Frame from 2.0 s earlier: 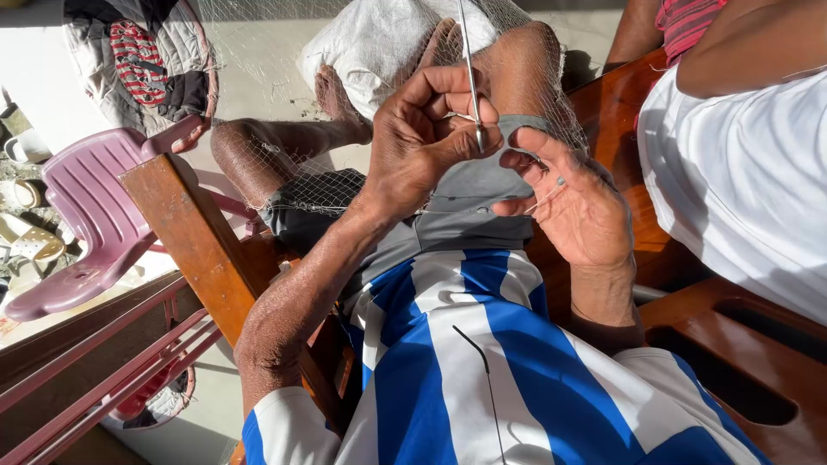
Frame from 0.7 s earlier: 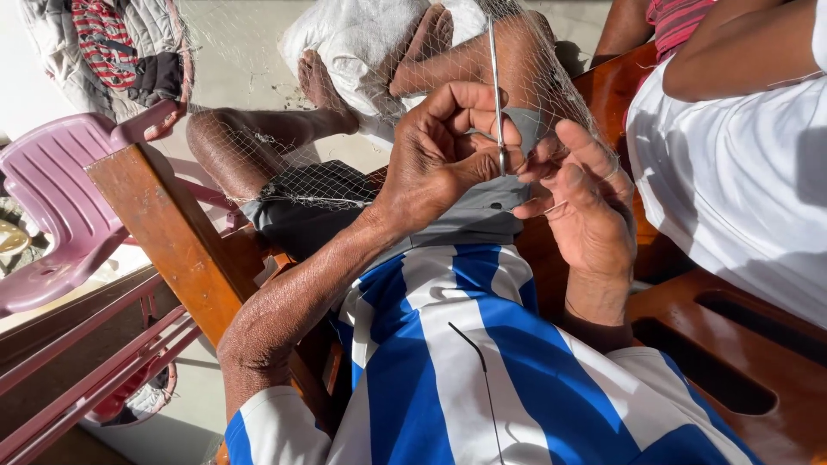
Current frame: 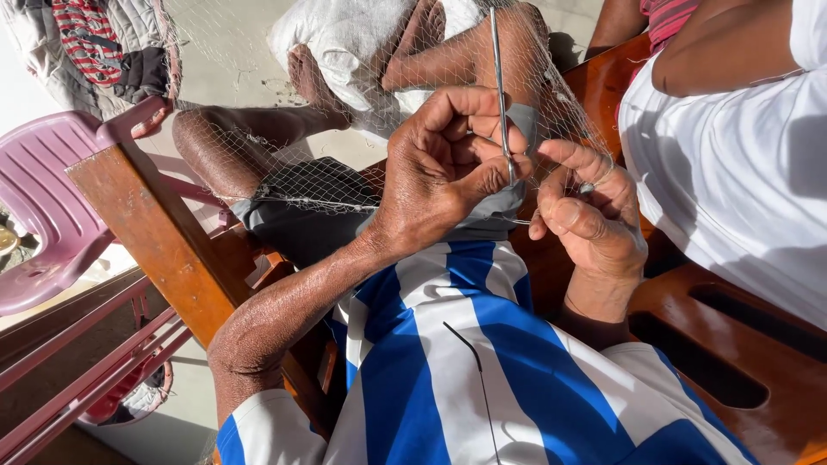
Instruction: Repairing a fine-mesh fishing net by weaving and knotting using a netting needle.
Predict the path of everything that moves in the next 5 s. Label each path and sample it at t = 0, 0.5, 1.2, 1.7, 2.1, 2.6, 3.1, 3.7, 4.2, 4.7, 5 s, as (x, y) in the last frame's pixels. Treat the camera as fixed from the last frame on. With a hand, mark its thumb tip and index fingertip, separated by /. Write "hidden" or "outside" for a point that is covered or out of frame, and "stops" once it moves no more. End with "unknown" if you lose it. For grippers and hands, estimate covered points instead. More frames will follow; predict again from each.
metal scissors: (501, 98) (483, 181) (478, 161) (477, 166) (469, 166) (451, 175) (456, 180) (464, 181) (436, 165) (361, 127) (392, 111)
fine-mesh fishing net: (377, 145) (398, 139) (383, 142) (384, 140) (380, 136) (376, 139) (377, 138) (372, 137) (371, 133) (370, 107) (331, 102)
left hand: (522, 164)/(502, 115) (493, 229)/(483, 188) (492, 215)/(484, 170) (485, 215)/(480, 178) (489, 216)/(472, 177) (475, 220)/(453, 186) (480, 227)/(462, 195) (487, 220)/(467, 197) (456, 199)/(436, 183) (395, 167)/(370, 137) (422, 153)/(397, 126)
right hand: (565, 212)/(546, 146) (570, 210)/(553, 134) (524, 217)/(529, 141) (523, 210)/(528, 143) (528, 197)/(535, 162) (535, 216)/(531, 206) (516, 215)/(518, 207) (529, 203)/(513, 195) (527, 185)/(496, 185) (532, 172)/(492, 137) (545, 175)/(496, 125)

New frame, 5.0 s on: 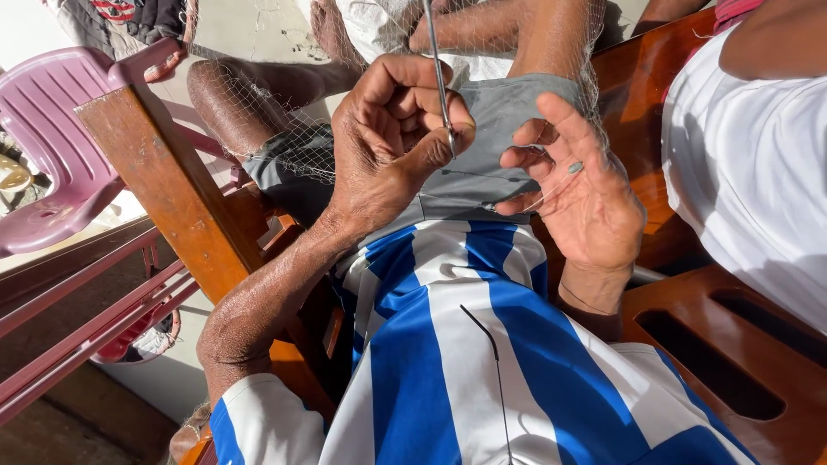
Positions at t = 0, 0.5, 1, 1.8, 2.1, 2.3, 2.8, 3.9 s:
metal scissors: (439, 75) (464, 118) (460, 103) (416, 121) (422, 131) (435, 129) (501, 106) (507, 73)
fine-mesh fishing net: (368, 58) (397, 86) (388, 78) (370, 86) (374, 92) (372, 89) (392, 97) (380, 84)
left hand: (467, 126)/(442, 93) (459, 168)/(461, 135) (471, 158)/(462, 129) (436, 172)/(421, 145) (447, 188)/(427, 159) (466, 174)/(446, 128) (515, 171)/(510, 115) (510, 141)/(513, 91)
right hand: (597, 162)/(545, 101) (626, 142)/(596, 89) (598, 139)/(657, 38) (557, 174)/(530, 180) (548, 155)/(525, 158) (543, 157)/(522, 152) (538, 164)/(523, 148) (575, 132)/(541, 127)

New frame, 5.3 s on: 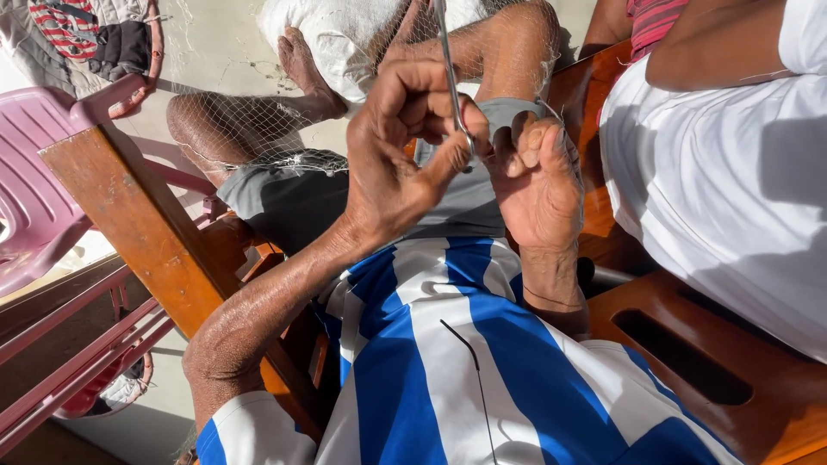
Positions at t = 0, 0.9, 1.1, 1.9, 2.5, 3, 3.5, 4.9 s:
metal scissors: (451, 78) (476, 72) (474, 71) (497, 99) (498, 99) (493, 103) (512, 125) (440, 88)
fine-mesh fishing net: (349, 110) (352, 116) (349, 113) (353, 112) (348, 116) (347, 114) (357, 108) (325, 113)
left hand: (479, 120)/(456, 97) (494, 131)/(478, 86) (496, 121)/(477, 78) (497, 167)/(491, 129) (495, 170)/(476, 113) (480, 170)/(461, 144) (468, 181)/(472, 158) (457, 146)/(420, 144)
right hand: (552, 134)/(534, 159) (550, 146)/(534, 182) (531, 173)/(526, 171) (521, 176)/(513, 174) (533, 171)/(525, 172) (495, 186)/(500, 161) (510, 172)/(506, 177) (497, 186)/(504, 200)

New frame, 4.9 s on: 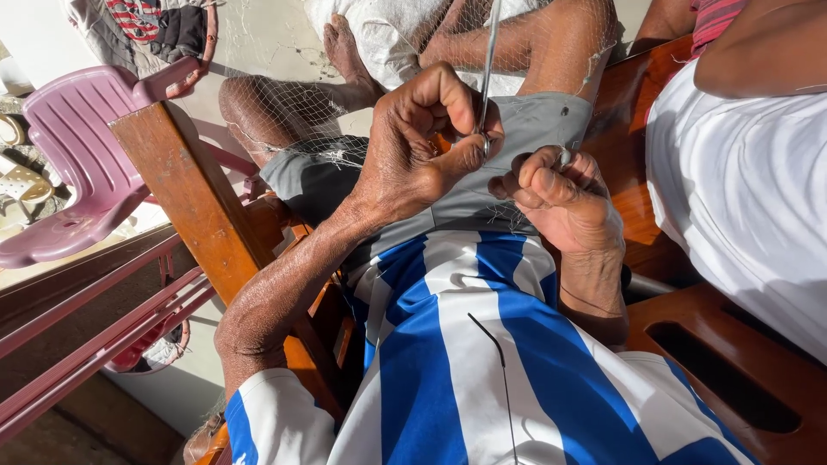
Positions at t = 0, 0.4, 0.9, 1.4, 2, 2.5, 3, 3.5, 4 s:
metal scissors: (487, 74) (468, 100) (500, 182) (523, 215) (505, 214) (504, 207) (500, 201) (498, 183) (519, 100)
fine-mesh fishing net: (368, 97) (381, 99) (422, 98) (432, 107) (427, 108) (412, 106) (404, 104) (410, 100) (384, 99)
left hand: (499, 135)/(462, 131) (478, 160)/(461, 99) (493, 232)/(499, 181) (494, 267)/(513, 215) (461, 251)/(493, 212) (466, 239)/(504, 205) (461, 231)/(497, 204) (466, 228)/(490, 181) (497, 168)/(515, 108)
right hand: (536, 179)/(541, 194) (572, 163)/(524, 120) (556, 167)/(579, 94) (559, 196)/(572, 106) (545, 196)/(556, 112) (528, 187)/(547, 102) (523, 180)/(543, 94) (543, 177)/(580, 78) (535, 168)/(584, 73)

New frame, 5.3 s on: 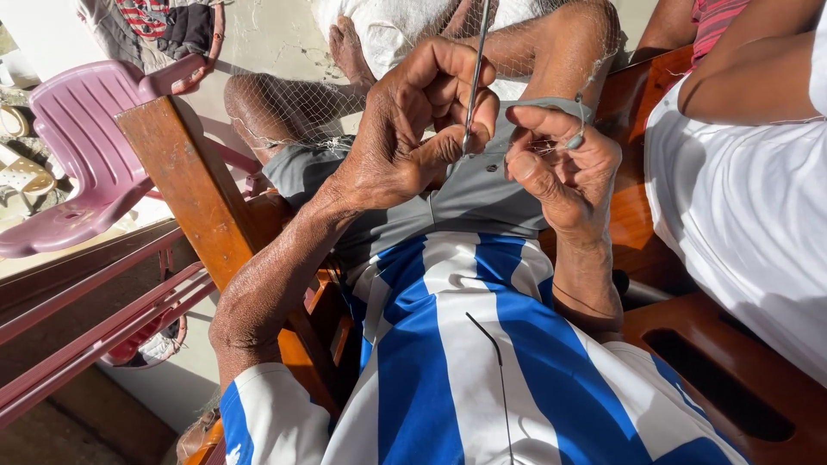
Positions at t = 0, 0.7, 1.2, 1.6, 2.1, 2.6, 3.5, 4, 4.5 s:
metal scissors: (477, 71) (486, 71) (471, 72) (471, 77) (479, 71) (497, 200) (488, 168) stops
fine-mesh fishing net: (362, 93) (367, 93) (362, 92) (361, 93) (370, 92) (422, 93) (416, 94) stops
left hand: (473, 129)/(485, 82) (485, 130)/(487, 97) (482, 120)/(479, 83) (483, 120)/(476, 83) (476, 133)/(477, 103) (489, 246)/(489, 195) (461, 219)/(473, 162) (458, 214)/(477, 161) (409, 222)/(471, 156)
right hand: (518, 159)/(516, 115) (510, 152)/(509, 149) (538, 143)/(521, 129) (513, 151)/(507, 139) (517, 144)/(515, 146) (534, 141)/(532, 136) stops

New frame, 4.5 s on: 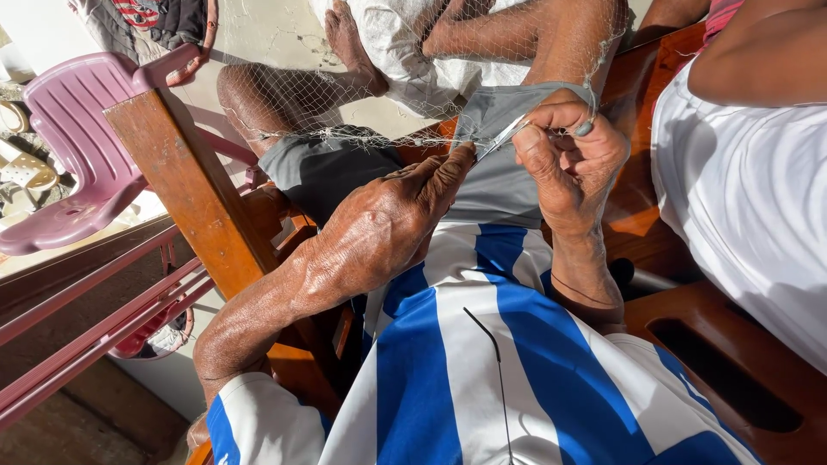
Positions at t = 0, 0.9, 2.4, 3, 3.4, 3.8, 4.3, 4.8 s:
metal scissors: (483, 154) (419, 70) (466, 61) (445, 50) (510, 181) (505, 151) (503, 146) (495, 146)
fine-mesh fishing net: (407, 84) (377, 72) (348, 77) (352, 72) (418, 79) stops
left hand: (406, 216)/(467, 147) (431, 133)/(429, 67) (479, 121)/(476, 62) (462, 104)/(454, 45) (482, 229)/(495, 168) (472, 201)/(487, 140) (432, 200)/(487, 139) (412, 210)/(480, 143)
right hand: (528, 130)/(529, 125) (560, 118)/(537, 92) (534, 137)/(585, 54) (548, 115)/(578, 64) (567, 121)/(584, 65) (564, 118)/(579, 68) (555, 118)/(570, 76) (547, 119)/(565, 75)

